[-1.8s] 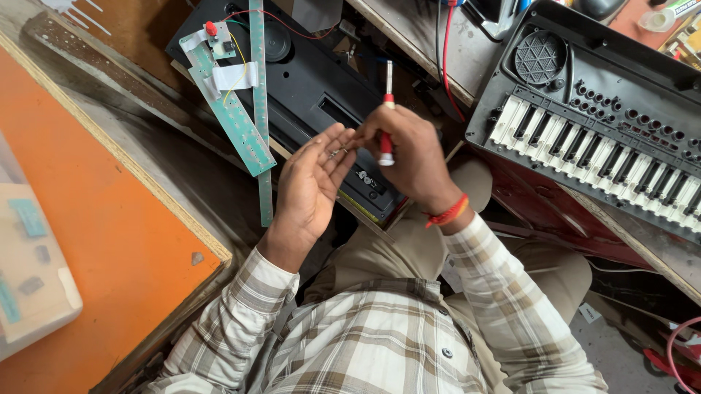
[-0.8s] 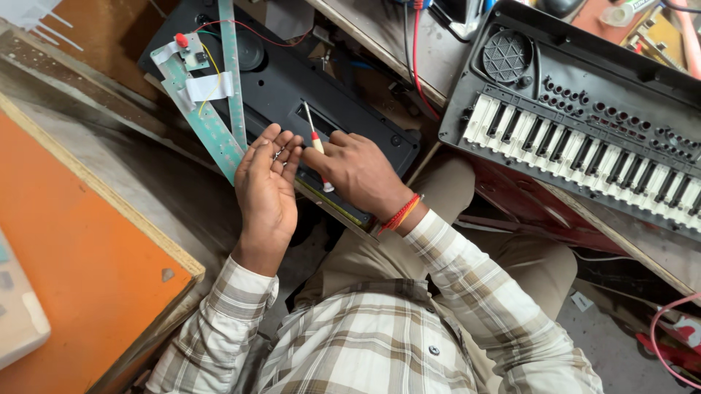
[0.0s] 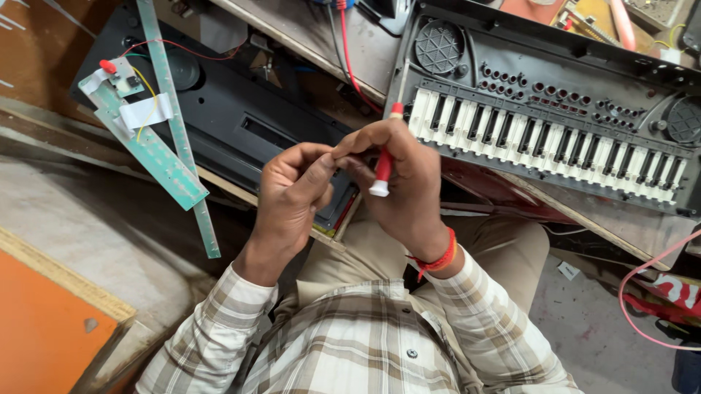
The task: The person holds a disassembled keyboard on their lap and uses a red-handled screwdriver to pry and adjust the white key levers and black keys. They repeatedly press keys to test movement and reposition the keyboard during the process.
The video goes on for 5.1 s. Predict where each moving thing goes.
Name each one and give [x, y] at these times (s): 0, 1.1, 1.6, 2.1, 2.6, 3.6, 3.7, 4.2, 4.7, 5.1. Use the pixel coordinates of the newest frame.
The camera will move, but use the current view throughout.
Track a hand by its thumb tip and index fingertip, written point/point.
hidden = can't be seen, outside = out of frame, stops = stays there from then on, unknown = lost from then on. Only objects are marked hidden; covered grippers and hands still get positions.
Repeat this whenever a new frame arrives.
red-handled screwdriver: [394, 123] [481, 40] [471, 32] [484, 49] [502, 55] [489, 60] [484, 58] [478, 48] [473, 56] [464, 53]
small metal screw: [334, 163] [425, 84] [420, 88] [420, 89] [437, 82] [434, 83] [433, 83] [431, 83] stops
left hand: [327, 157]/[339, 156] [403, 98]/[393, 77] [407, 100]/[393, 74] [413, 101]/[409, 90] [432, 97]/[430, 81] [426, 95]/[426, 86] [427, 93]/[425, 84] [426, 90]/[425, 79] [421, 81]/[420, 70] [422, 76]/[422, 66]
right hand: [341, 156]/[361, 146] [440, 80]/[453, 72] [426, 75]/[450, 59] [462, 47]/[459, 49] [488, 34]/[503, 56] [455, 57]/[487, 59] [448, 61]/[479, 60] [452, 48]/outside [484, 44]/[508, 5] [456, 53]/[508, 29]

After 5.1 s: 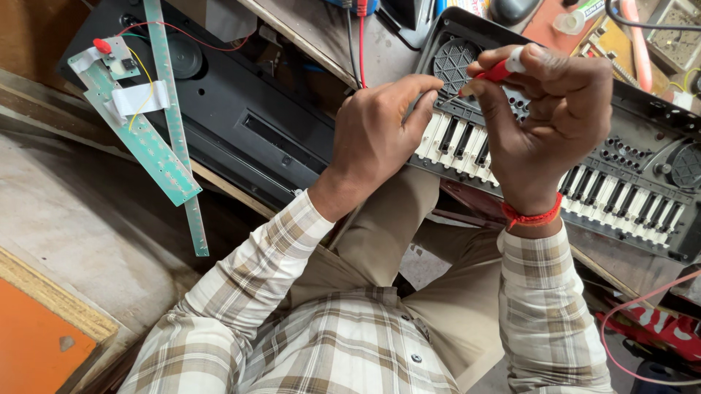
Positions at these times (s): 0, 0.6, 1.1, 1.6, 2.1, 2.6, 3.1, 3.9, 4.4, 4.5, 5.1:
red-handled screwdriver: [483, 79] [485, 82] [474, 86] [474, 83] [471, 86] [472, 77] [477, 86] [457, 88] [483, 76] [491, 71] [574, 113]
left hand: [435, 94]/[436, 82] [432, 106]/[435, 92] [434, 103]/[436, 87] [434, 104]/[436, 88] [434, 104]/[436, 88] [433, 105]/[436, 88] [432, 106]/[434, 92] [436, 105]/[434, 89] [438, 101]/[434, 87] [438, 104]/[436, 91] [435, 86]/[450, 55]
right hand: [475, 77]/[533, 61] [473, 86]/[534, 70] [458, 89]/[512, 77] [455, 91]/[514, 71] [467, 83]/[513, 75] [455, 90]/[517, 66] [458, 86]/[514, 67] [449, 81]/[483, 79] [463, 69]/[522, 71] [480, 61]/[538, 64] [577, 97]/[655, 120]

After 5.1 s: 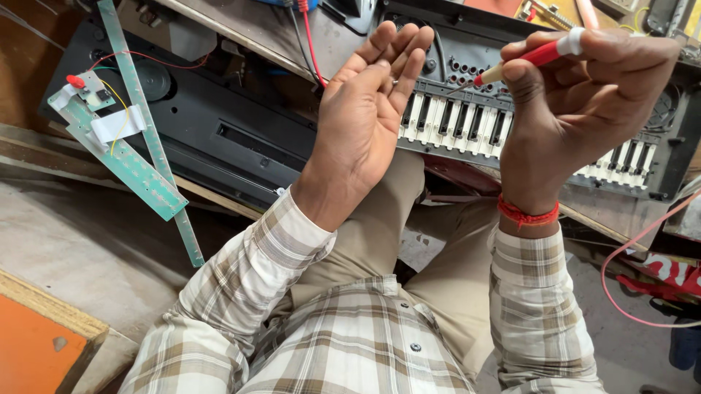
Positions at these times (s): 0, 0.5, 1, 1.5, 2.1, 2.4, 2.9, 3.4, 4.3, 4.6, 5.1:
red-handled screwdriver: [513, 66] [502, 73] [495, 75] [495, 78] [490, 76] [486, 77] [485, 80] [485, 79] [496, 84] [529, 90] [528, 104]
bunch of small screws: [392, 82] [370, 81] hidden hidden hidden hidden hidden hidden hidden hidden hidden
left hand: [385, 65]/[393, 34] [364, 49]/[385, 33] [398, 57]/[408, 54] [411, 72]/[410, 65] [416, 70]/[413, 67] [410, 75]/[410, 70] [409, 70]/[407, 66] [409, 76]/[409, 75] [420, 73]/[412, 69] [463, 23]/[459, 22] [470, 46]/[469, 44]
right hand: [513, 50]/[586, 57] [498, 60]/[567, 64] [494, 67]/[553, 65] [493, 73]/[558, 64] [487, 69]/[546, 62] [482, 65]/[542, 63] [484, 71]/[540, 67] [482, 72]/[540, 66] [495, 73]/[556, 73] [527, 78]/[594, 83] [530, 98]/[592, 102]

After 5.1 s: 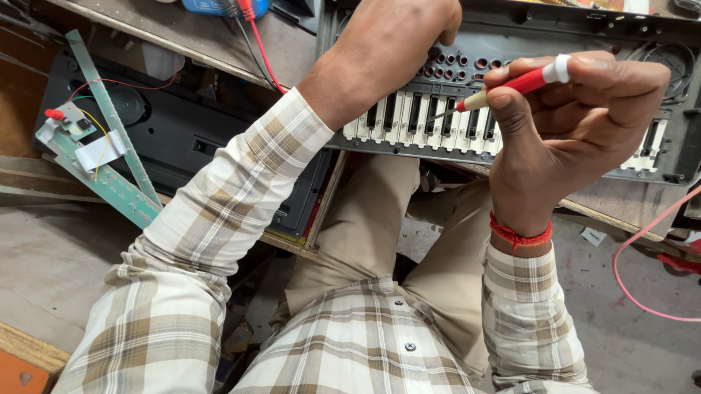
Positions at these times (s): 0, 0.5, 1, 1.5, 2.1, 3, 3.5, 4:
red-handled screwdriver: [499, 92] [525, 86] [439, 63] [452, 65] [446, 65] [448, 68] [433, 54] [420, 53]
left hand: [446, 27]/[444, 26] [388, 10]/outside [370, 102]/[362, 81] [383, 77]/[381, 80] [375, 69]/[384, 51] [379, 68]/[387, 38] [379, 74]/[375, 67] [378, 77]/[377, 72]
right hand: [500, 85]/[573, 84] [526, 73]/[602, 75] [445, 50]/[503, 48] [455, 52]/[518, 48] [448, 58]/[510, 51] [450, 61]/[514, 53] [439, 41]/[496, 37] [418, 45]/[475, 39]

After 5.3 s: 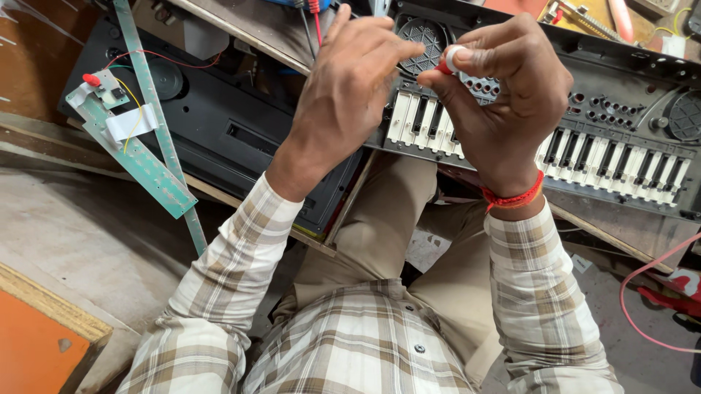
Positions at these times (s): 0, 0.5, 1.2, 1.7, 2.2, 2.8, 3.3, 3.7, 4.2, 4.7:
red-handled screwdriver: [445, 66] [447, 57] [453, 56] [441, 63] [453, 55] [450, 52] stops
left hand: [393, 65]/[414, 48] [380, 101]/[383, 96] [389, 85]/[383, 80] [408, 80]/[404, 72] [427, 70]/[421, 66] [420, 60]/[415, 59] stops
right hand: [424, 67]/[462, 54] [430, 60]/[469, 46] [436, 55]/[482, 45] [421, 65]/[462, 54] [455, 43]/[495, 40] [432, 39]/[487, 32] [438, 42]/[487, 39] [455, 31]/[500, 33] [446, 46]/[496, 32] [429, 45]/[492, 35]

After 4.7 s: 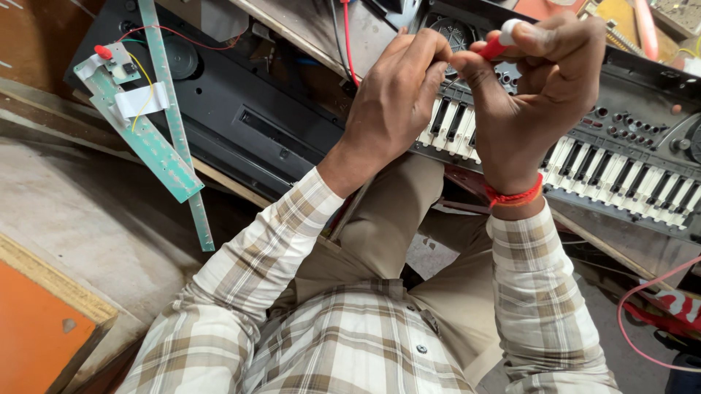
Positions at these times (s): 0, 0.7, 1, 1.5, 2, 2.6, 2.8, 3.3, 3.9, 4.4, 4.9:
red-handled screwdriver: [484, 55] [498, 56] [481, 59] [491, 59] [501, 55] [485, 53] [478, 54] [496, 61] [457, 68] [474, 64] [569, 43]
right hand: [459, 47]/[526, 43] [480, 44]/[546, 45] [472, 52]/[523, 52] [489, 54]/[540, 49] [485, 40]/[550, 40] [462, 46]/[521, 45] [468, 52]/[515, 46] [466, 39]/[529, 44] [456, 60]/[472, 40] [466, 56]/[499, 49] [547, 38]/[614, 6]

